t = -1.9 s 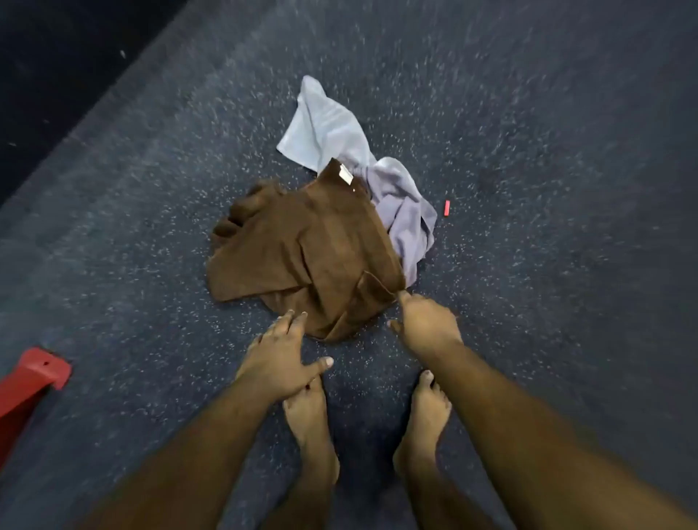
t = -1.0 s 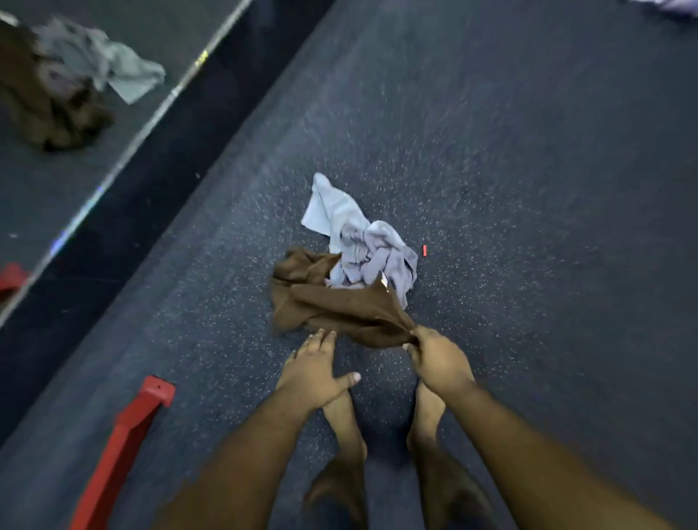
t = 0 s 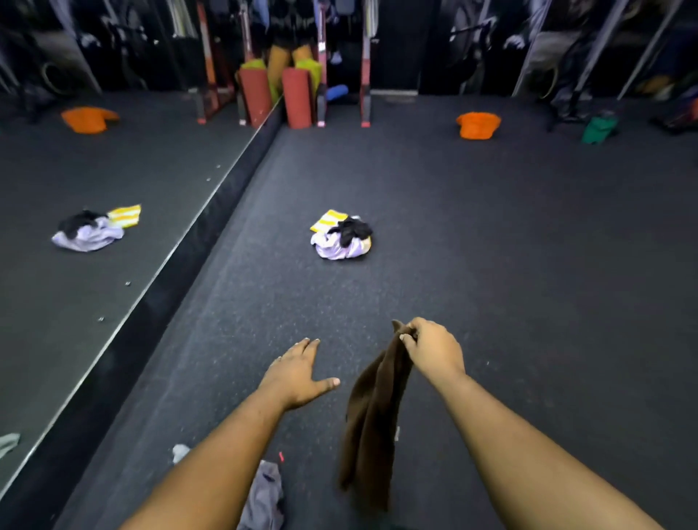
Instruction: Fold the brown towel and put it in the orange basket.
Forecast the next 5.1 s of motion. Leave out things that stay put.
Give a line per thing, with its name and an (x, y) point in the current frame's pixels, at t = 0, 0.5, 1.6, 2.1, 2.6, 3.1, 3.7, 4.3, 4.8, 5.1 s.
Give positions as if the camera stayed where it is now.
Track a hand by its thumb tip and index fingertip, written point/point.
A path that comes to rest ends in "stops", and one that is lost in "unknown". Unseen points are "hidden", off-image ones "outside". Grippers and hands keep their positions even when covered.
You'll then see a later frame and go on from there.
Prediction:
brown towel: (374, 421) (499, 277) (553, 153) (550, 109) (554, 96) (549, 80) (542, 64) (533, 58) (525, 49) (522, 48)
left hand: (344, 374)/(319, 331) (448, 270)/(431, 240) (523, 147)/(511, 133) (523, 113)/(514, 102) (531, 95)/(522, 87) (530, 83)/(521, 76) (526, 67)/(518, 61) (519, 58)/(511, 53) (512, 49)/(505, 46) (520, 43)/(516, 37)
right hand: (408, 331)/(412, 333) (513, 237)/(516, 240) (566, 135)/(566, 137) (560, 102)/(561, 104) (561, 85)/(561, 86) (551, 72)/(552, 74) (545, 57)/(546, 57) (534, 49)/(534, 50) (527, 44)/(527, 44) (521, 42)/(519, 42)

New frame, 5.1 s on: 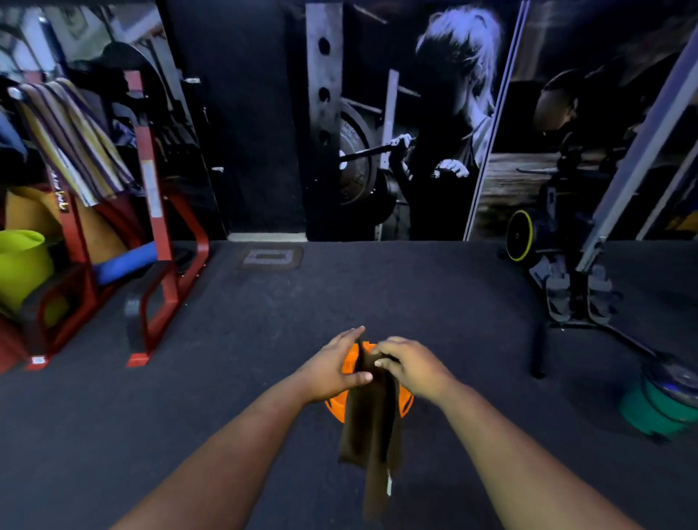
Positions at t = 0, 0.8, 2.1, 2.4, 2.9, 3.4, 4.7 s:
brown towel: (372, 424) (373, 336) (370, 349) (366, 354) (352, 341) (372, 304) (361, 316)
left hand: (369, 376)/(360, 327) (341, 266)/(337, 278) (362, 302)/(364, 293) (347, 306)/(352, 295) (319, 277)/(322, 273) (331, 219)/(340, 222) (337, 278)/(339, 268)
right hand: (378, 365)/(371, 359) (431, 321)/(432, 321) (365, 296)/(373, 293) (368, 306)/(379, 301) (404, 289)/(410, 287) (382, 297)/(387, 288) (399, 284)/(393, 286)

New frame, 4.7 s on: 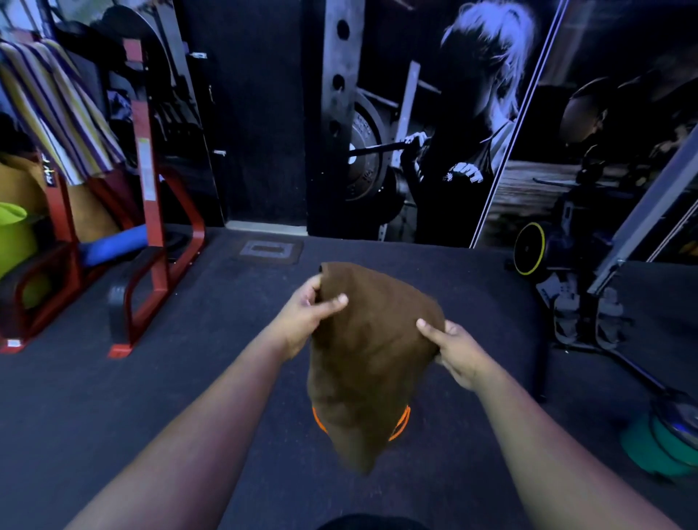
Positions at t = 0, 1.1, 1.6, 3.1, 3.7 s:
brown towel: (369, 355) (367, 341) (378, 320) (355, 346) (348, 357)
left hand: (344, 309)/(347, 295) (329, 295)/(324, 271) (332, 257)/(328, 259) (318, 296)/(317, 285) (312, 332)/(310, 315)
right hand: (416, 319)/(408, 319) (422, 303)/(421, 276) (438, 271)/(443, 262) (398, 305)/(405, 289) (390, 337)/(391, 324)

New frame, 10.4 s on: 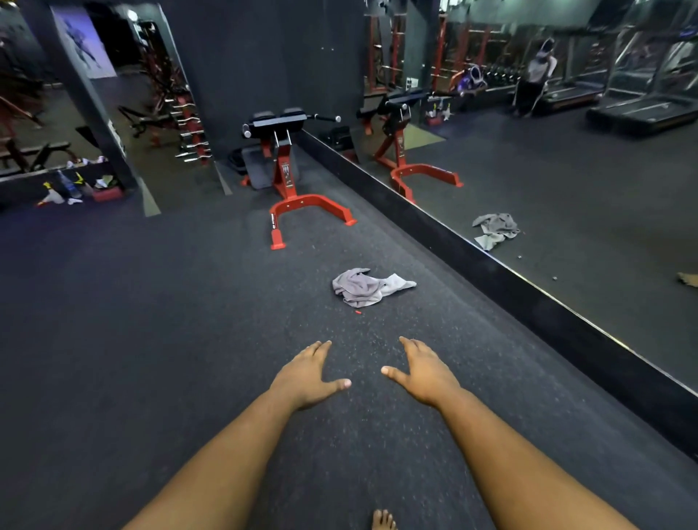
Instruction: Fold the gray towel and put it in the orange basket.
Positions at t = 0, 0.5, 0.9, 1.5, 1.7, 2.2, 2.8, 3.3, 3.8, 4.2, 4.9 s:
gray towel with dark stripes: (358, 287) (358, 287) (358, 287) (358, 287) (358, 287) (358, 286) (366, 231) (377, 213) (337, 270) (257, 372) outside
left hand: (351, 374)/(327, 332) (340, 263)/(326, 247) (335, 225)/(326, 217) (353, 250)/(345, 248) (353, 268)/(346, 266) (349, 288)/(345, 285) (351, 233)/(351, 230) (356, 213)/(376, 211) (342, 265)/(381, 265) (299, 365)/(354, 392) outside
right hand: (382, 362)/(403, 332) (363, 261)/(379, 249) (355, 228)/(371, 225) (366, 252)/(376, 254) (368, 269)/(376, 273) (371, 292)/(373, 297) (373, 239)/(372, 241) (384, 220)/(382, 225) (346, 295)/(338, 300) (269, 432)/(259, 430) outside

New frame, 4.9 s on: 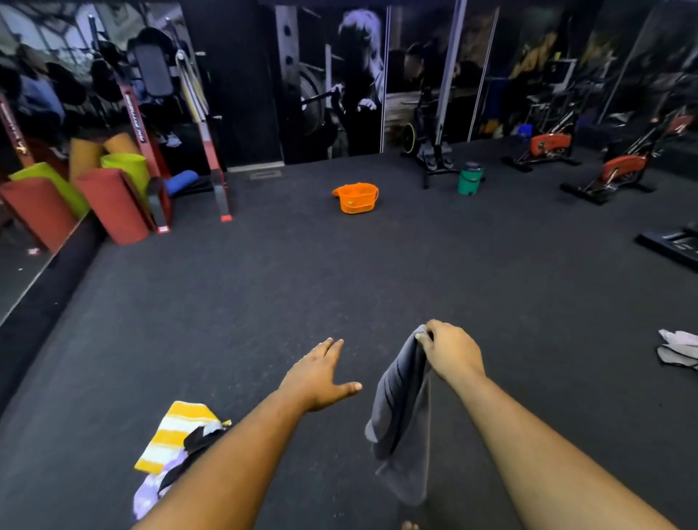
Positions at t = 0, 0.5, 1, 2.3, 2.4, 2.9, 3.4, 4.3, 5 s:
gray towel with dark stripes: (401, 413) (395, 300) (389, 225) (385, 151) (384, 146) (384, 133) (376, 120) (378, 117) (381, 109)
left hand: (361, 382)/(338, 333) (377, 272)/(356, 247) (371, 209)/(358, 194) (373, 143)/(363, 137) (372, 140)/(362, 135) (372, 132)/(361, 127) (370, 123)/(361, 122) (371, 118)/(372, 118) (374, 110)/(375, 113)
right hand: (422, 330)/(430, 341) (410, 243)/(414, 251) (400, 192)/(402, 197) (389, 133)/(392, 136) (389, 130)/(392, 133) (385, 121)/(387, 123) (377, 113)/(380, 110) (374, 103)/(374, 102) (380, 100)/(377, 96)

